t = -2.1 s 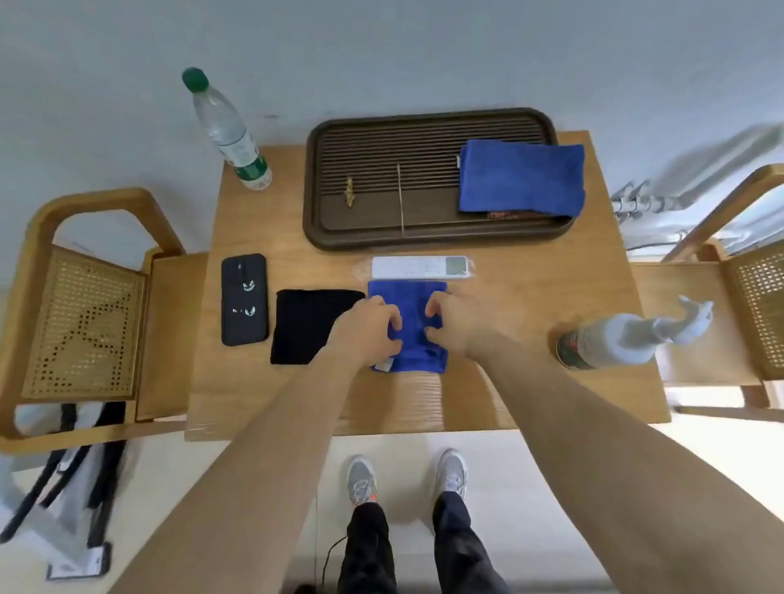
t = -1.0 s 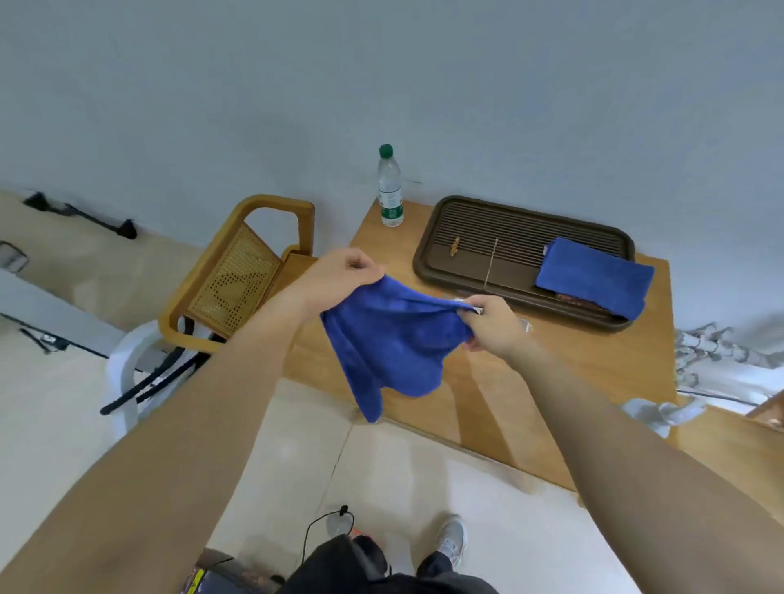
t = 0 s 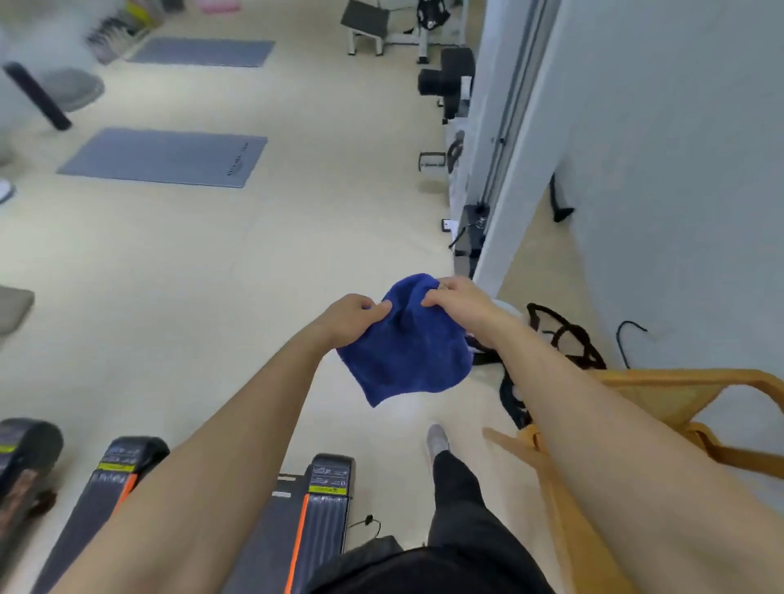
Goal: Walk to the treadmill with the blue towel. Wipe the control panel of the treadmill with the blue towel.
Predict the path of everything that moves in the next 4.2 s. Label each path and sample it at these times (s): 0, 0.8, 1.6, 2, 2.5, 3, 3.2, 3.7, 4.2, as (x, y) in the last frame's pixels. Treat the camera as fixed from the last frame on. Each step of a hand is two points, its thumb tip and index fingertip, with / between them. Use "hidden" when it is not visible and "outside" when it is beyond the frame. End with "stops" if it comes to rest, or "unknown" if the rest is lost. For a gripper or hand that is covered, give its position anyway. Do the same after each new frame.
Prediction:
blue towel: (408, 344) (138, 343) outside outside hidden hidden hidden hidden hidden
left hand: (389, 302)/(367, 324) (126, 367)/(112, 383) outside unknown
right hand: (430, 302)/(438, 307) (105, 297)/(107, 306) outside unknown

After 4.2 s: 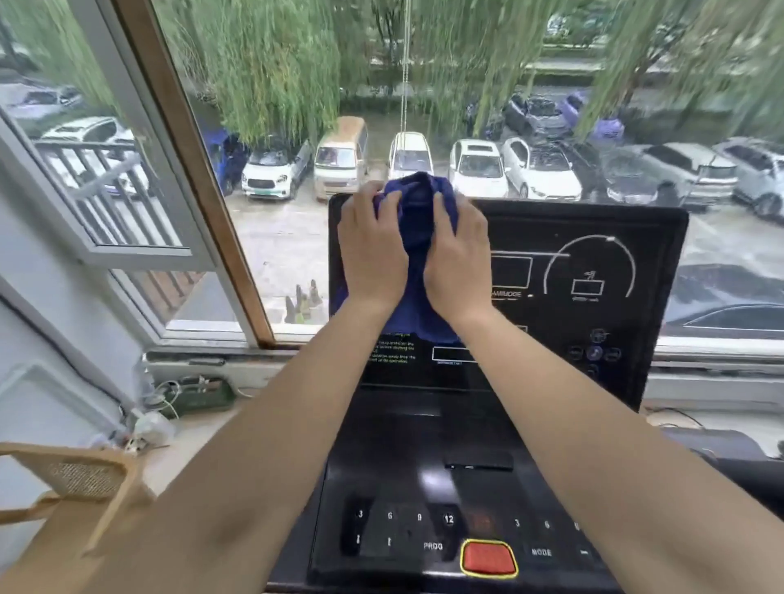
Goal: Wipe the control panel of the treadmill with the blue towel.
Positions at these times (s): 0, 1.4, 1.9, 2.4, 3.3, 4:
blue towel: (415, 255) (443, 257) (464, 279) (471, 345) (616, 258) (620, 307)
left hand: (389, 208)/(391, 196) (436, 254)/(413, 205) (454, 271)/(437, 223) (458, 338)/(453, 293) (598, 255)/(599, 206) (604, 307)/(612, 266)
right hand: (439, 237)/(447, 197) (452, 252)/(468, 201) (475, 271)/(489, 220) (473, 339)/(479, 292) (615, 262)/(652, 216) (617, 307)/(650, 264)

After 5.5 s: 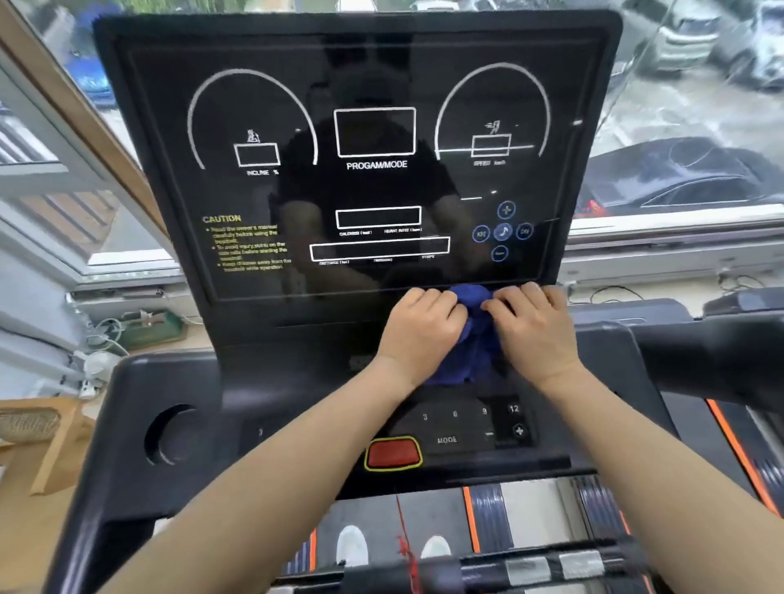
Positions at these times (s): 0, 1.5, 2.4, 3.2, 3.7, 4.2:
blue towel: (470, 336) (523, 310) (260, 408) (285, 457) (379, 411) (284, 450)
left hand: (452, 303)/(445, 316) (503, 265)/(500, 274) (255, 437)/(235, 414) (272, 487)/(279, 440) (374, 437)/(370, 395) (279, 464)/(280, 425)
right hand: (503, 300)/(495, 305) (548, 286)/(542, 280) (299, 415)/(279, 380) (283, 524)/(297, 448) (381, 452)/(389, 393) (286, 501)/(299, 426)

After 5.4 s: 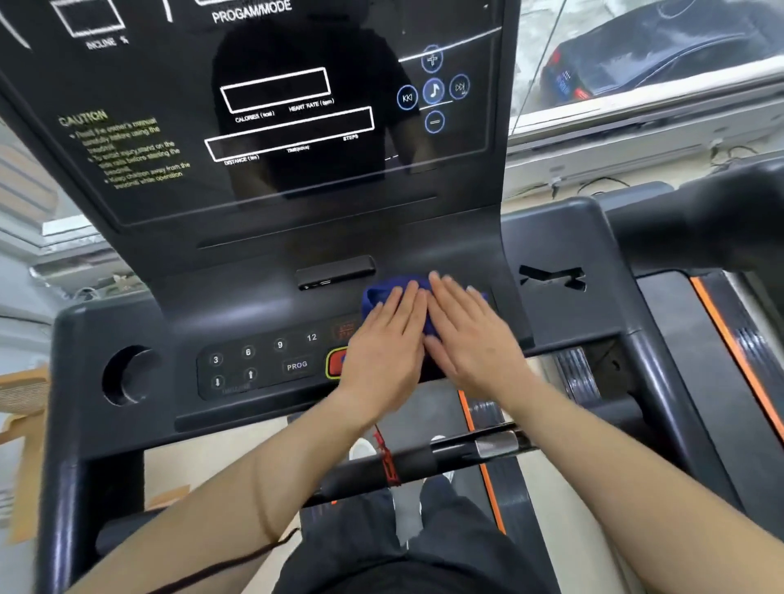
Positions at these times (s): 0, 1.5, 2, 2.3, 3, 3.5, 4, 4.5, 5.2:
blue towel: (423, 309) (471, 306) (489, 293) (385, 307) (289, 260) (292, 287) (454, 284) (249, 324) (254, 389)
left hand: (414, 336)/(414, 296) (446, 331)/(458, 309) (475, 309)/(485, 284) (372, 324)/(381, 305) (283, 278)/(283, 264) (278, 301)/(275, 284) (439, 287)/(444, 277) (234, 338)/(235, 320) (231, 388)/(242, 374)
right hand: (429, 334)/(433, 290) (483, 351)/(473, 316) (506, 321)/(500, 288) (405, 335)/(396, 308) (322, 259)/(315, 255) (308, 287)/(296, 275) (485, 301)/(464, 275) (286, 345)/(265, 323) (290, 407)/(272, 380)

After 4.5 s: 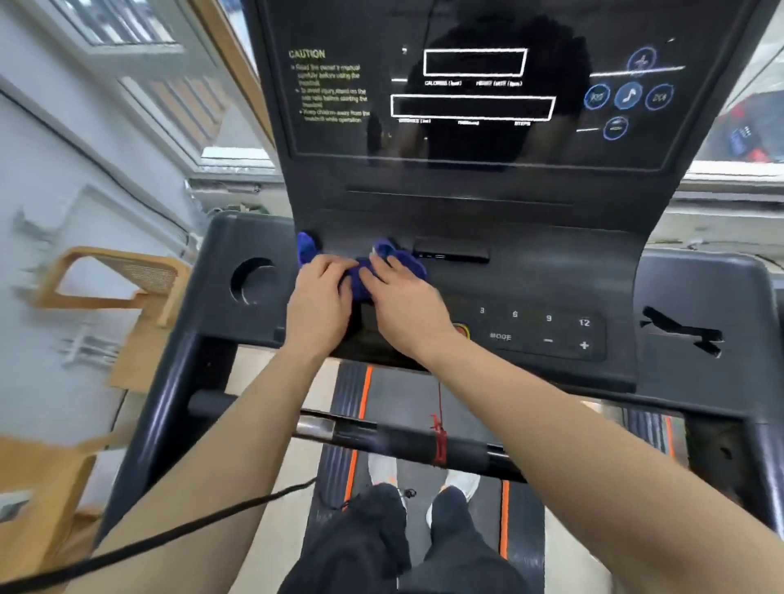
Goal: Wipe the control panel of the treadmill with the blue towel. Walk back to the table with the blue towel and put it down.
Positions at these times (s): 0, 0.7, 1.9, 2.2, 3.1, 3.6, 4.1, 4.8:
blue towel: (359, 272) (346, 328) (422, 461) (319, 535) outside hidden hidden hidden
left hand: (343, 279)/(348, 265) (328, 320)/(340, 312) (408, 453)/(403, 419) (269, 550)/(278, 538) outside unknown
right hand: (384, 301)/(372, 276) (371, 356)/(362, 327) (439, 433)/(421, 399) (325, 501)/(312, 494) outside unknown

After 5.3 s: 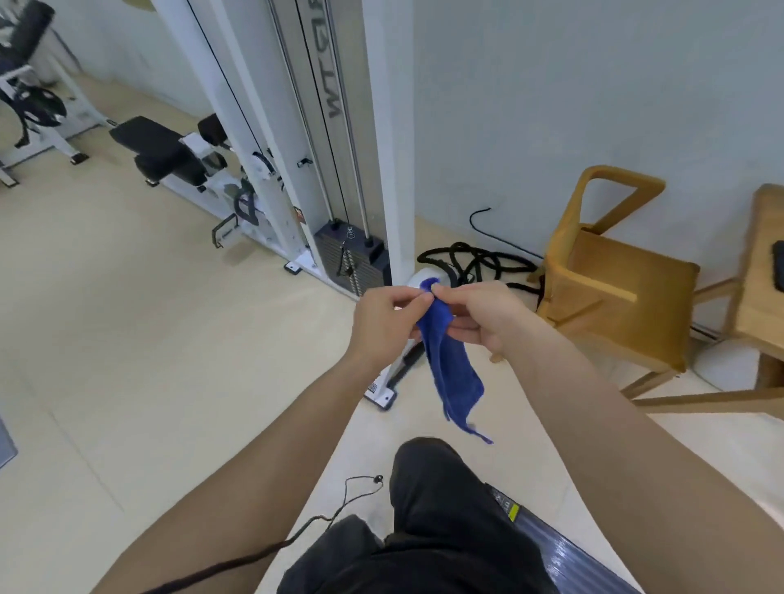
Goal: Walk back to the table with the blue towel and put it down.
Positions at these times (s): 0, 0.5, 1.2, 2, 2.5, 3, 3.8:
blue towel: (448, 358) (393, 298) (654, 250) outside outside outside outside
left hand: (425, 296)/(435, 301) (431, 256)/(444, 259) (659, 222)/(660, 233) outside outside outside outside
right hand: (428, 290)/(431, 300) (445, 252)/(443, 257) (714, 276)/(703, 268) outside outside outside outside

